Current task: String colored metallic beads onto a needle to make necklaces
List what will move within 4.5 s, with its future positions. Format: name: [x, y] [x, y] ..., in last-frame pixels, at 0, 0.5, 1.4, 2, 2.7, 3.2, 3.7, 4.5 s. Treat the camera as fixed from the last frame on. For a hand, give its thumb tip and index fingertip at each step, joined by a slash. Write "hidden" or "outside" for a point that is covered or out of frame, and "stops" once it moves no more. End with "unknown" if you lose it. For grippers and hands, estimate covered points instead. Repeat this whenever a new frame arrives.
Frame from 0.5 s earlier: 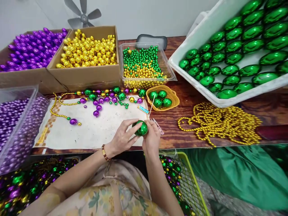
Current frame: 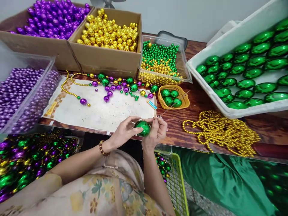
long needle with thread: [167, 110] [152, 109] [121, 114] [122, 114] [125, 117] [126, 117] [126, 119] [124, 117]
large green metallic bead: [142, 128] [133, 125] [114, 89] [116, 90] [123, 98] [121, 98] [121, 100] [118, 97]
left hand: [143, 129]/[141, 118] [135, 134]/[136, 118] [111, 87]/[115, 82] [112, 87]/[115, 84] [121, 102]/[123, 91] [118, 98]/[121, 90] [123, 104]/[122, 94] [118, 97]/[120, 89]
right hand: [155, 120]/[155, 120] [146, 117]/[145, 117] [125, 127]/[122, 126] [125, 127]/[122, 126] [126, 123]/[122, 121] stops

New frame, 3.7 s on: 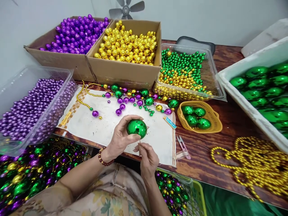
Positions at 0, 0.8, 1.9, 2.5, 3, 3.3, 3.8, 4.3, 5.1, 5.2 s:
long needle with thread: [140, 142] [137, 139] [138, 139] [133, 137] [135, 139] [136, 143] [135, 135] [133, 136] [132, 133] [132, 133]
large green metallic bead: [137, 129] [133, 125] [137, 126] [132, 118] [136, 126] [137, 129] [131, 121] [131, 121] [129, 112] [129, 112]
left hand: [139, 135]/[138, 119] [134, 127]/[136, 114] [137, 128]/[139, 117] [132, 117]/[133, 108] [137, 131]/[137, 116] [140, 139]/[136, 119] [132, 121]/[129, 113] [135, 125]/[130, 114] [129, 111]/[130, 104] [130, 111]/[131, 105]
right hand: [140, 147]/[137, 146] [139, 146]/[135, 145] [138, 147]/[135, 144] [134, 151]/[132, 148] [134, 146]/[132, 144] [136, 145]/[134, 144] [136, 145]/[133, 144] [134, 144]/[130, 142] [132, 148]/[129, 146] [132, 148]/[129, 146]

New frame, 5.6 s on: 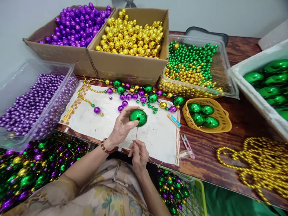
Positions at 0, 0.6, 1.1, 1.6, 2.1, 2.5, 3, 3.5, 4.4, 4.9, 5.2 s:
long needle with thread: [137, 134] [137, 138] [178, 138] [182, 144] [186, 148] [189, 147] [170, 126] [155, 116] [120, 122] [124, 125] [128, 128]
large green metallic bead: [138, 118] [139, 125] [155, 106] [217, 111] hidden hidden hidden hidden hidden hidden hidden
large green metallic bead: hidden hidden hidden hidden [233, 122] [195, 131] [155, 137] [138, 125] [104, 98] [114, 100] [121, 107]
left hand: [139, 121]/[138, 109] [143, 134]/[138, 117] [160, 110]/[156, 99] [214, 117]/[219, 111] [226, 128]/[239, 121] [191, 141]/[201, 120] [154, 147]/[154, 127] [136, 132]/[138, 118] [100, 96]/[104, 91] [109, 98]/[113, 93] [117, 107]/[120, 99]
right hand: [135, 143]/[132, 141] [138, 143]/[135, 140] [170, 150]/[167, 148] [175, 156]/[170, 152] [180, 159]/[174, 155] [181, 155]/[176, 152] [162, 136]/[158, 134] [148, 126]/[146, 125] [122, 138]/[118, 135] [127, 142]/[123, 138] [129, 143]/[126, 140]

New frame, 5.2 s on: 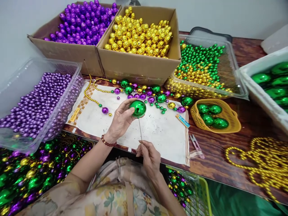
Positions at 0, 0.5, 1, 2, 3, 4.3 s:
long needle with thread: [140, 130] [151, 142] [155, 147] [149, 155] [146, 146] [183, 137]
large green metallic bead: [138, 109] [155, 131] [159, 134] [154, 144] [151, 136] [169, 111]
left hand: [135, 109]/[136, 100] [157, 142]/[155, 122] [165, 148]/[161, 128] [165, 164]/[159, 140] [158, 156]/[153, 128] [180, 119]/[178, 108]
right hand: [142, 145]/[138, 142] [150, 151]/[146, 148] [155, 157]/[150, 153] [149, 159]/[143, 155] [147, 153]/[140, 151] [177, 153]/[171, 150]

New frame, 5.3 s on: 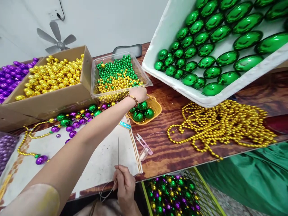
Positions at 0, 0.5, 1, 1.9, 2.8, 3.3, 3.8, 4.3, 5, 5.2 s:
long needle with thread: [118, 151] [119, 151] [123, 151] [104, 136] [89, 160] [90, 160] [89, 165] [88, 170] [90, 142] [94, 140]
large green metallic bead: [145, 100] [148, 98] [98, 131] [84, 160] [58, 146] [58, 147] [59, 159] [53, 166] [89, 153] [97, 151]
left hand: [149, 97]/[143, 94] [148, 103]/[151, 92] [99, 142]/[97, 124] [89, 169]/[80, 151] [51, 150]/[55, 136] [52, 151]/[57, 138] [55, 167]/[58, 147] [49, 178]/[54, 153] [84, 160]/[87, 144] [83, 156]/[85, 143]
right hand: [120, 170]/[113, 168] [120, 171]/[113, 169] [119, 167]/[117, 165] [100, 148]/[100, 145] [94, 182]/[89, 180] [93, 181]/[89, 178] [89, 177]/[85, 175] [87, 177]/[83, 177] [90, 166]/[94, 167] [95, 162]/[98, 164]

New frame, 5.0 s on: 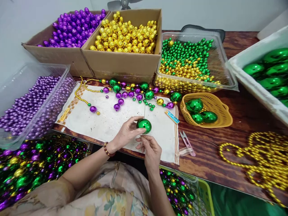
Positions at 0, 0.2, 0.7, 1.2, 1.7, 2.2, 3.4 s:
small purple metallic bead: [107, 97] [107, 97] [107, 97] [110, 97] [113, 97] [139, 110] hidden
left hand: [146, 130]/[145, 118] [141, 126]/[141, 116] [134, 101]/[136, 100] [108, 98]/[111, 96] [114, 97]/[115, 96] [139, 107]/[141, 107] [151, 121]/[150, 124]
right hand: [142, 136]/[141, 138] [145, 136]/[144, 138] [148, 139]/[145, 142] [148, 139]/[145, 141] [147, 140]/[144, 142] [147, 141]/[144, 144] [147, 137]/[145, 137]

